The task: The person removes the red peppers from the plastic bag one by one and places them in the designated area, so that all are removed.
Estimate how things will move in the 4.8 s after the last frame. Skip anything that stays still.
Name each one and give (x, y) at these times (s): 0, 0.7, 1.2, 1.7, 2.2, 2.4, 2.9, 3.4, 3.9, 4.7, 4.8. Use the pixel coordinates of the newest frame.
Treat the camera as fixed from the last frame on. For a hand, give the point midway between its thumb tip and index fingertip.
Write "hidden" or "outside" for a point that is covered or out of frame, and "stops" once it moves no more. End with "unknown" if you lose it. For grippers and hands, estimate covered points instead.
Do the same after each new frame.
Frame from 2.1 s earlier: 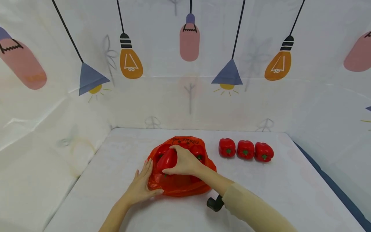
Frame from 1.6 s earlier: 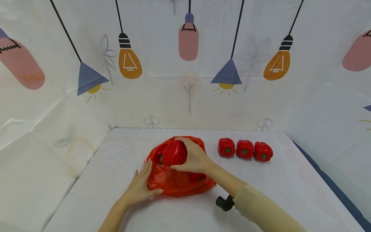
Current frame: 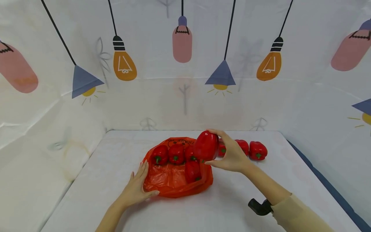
red bell pepper: (206, 146) (227, 148) (234, 151) (232, 161) (229, 166) stops
right hand: (208, 148) (229, 151) (237, 154) (234, 163) (228, 166) (227, 166) (227, 166) (229, 157) (221, 149) (184, 158) (182, 159)

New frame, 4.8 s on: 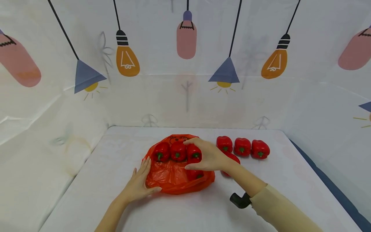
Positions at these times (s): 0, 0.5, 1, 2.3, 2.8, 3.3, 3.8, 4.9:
red bell pepper: (195, 171) (195, 171) (194, 168) (197, 156) (204, 153) (213, 152) (227, 152) (259, 154)
right hand: (184, 157) (184, 164) (189, 171) (194, 158) (202, 155) (211, 154) (225, 153) (259, 157)

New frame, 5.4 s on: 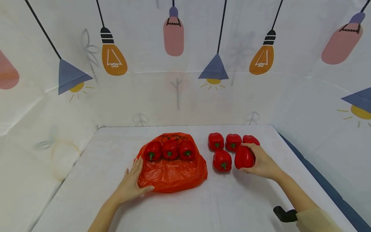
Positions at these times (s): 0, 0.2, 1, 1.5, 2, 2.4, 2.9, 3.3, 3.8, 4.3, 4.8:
red bell pepper: (244, 158) (241, 161) (236, 160) stops
right hand: (244, 160) (240, 162) (234, 160) (240, 161) (237, 158) (227, 156) (211, 152) (195, 150) (182, 151) (173, 147) (170, 139)

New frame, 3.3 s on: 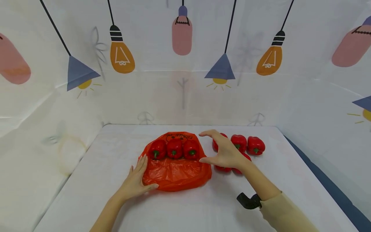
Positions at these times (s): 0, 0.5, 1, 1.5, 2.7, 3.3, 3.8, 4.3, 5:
red bell pepper: (158, 150) (158, 150) (158, 150) (158, 150) (158, 150) (158, 149) (157, 149) (163, 137) (164, 127)
right hand: (201, 149) (188, 150) (179, 146) (175, 137) (158, 146) (157, 147) (155, 150) (162, 136) (162, 127)

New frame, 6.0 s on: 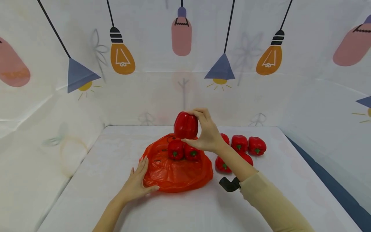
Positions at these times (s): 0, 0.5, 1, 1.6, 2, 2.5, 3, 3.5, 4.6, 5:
red bell pepper: (186, 126) (208, 128) (230, 131) (250, 135) (262, 140) (267, 152) (262, 162) stops
right hand: (185, 127) (209, 129) (232, 131) (254, 136) (265, 142) (270, 155) (264, 162) (265, 162) (239, 148) (219, 147)

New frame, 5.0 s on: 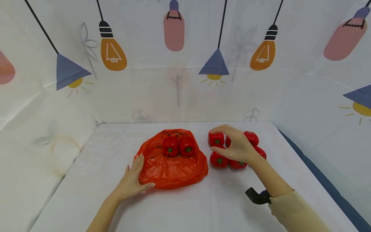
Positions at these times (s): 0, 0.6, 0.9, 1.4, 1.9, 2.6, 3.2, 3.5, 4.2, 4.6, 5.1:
red bell pepper: (170, 146) (170, 146) (170, 146) (170, 146) (170, 146) (170, 146) (169, 141) (168, 133) (167, 126) (170, 127) (189, 130)
right hand: (213, 143) (181, 143) (173, 140) (169, 132) (169, 139) (167, 144) (163, 141) (164, 133) (163, 125) (166, 126) (186, 129)

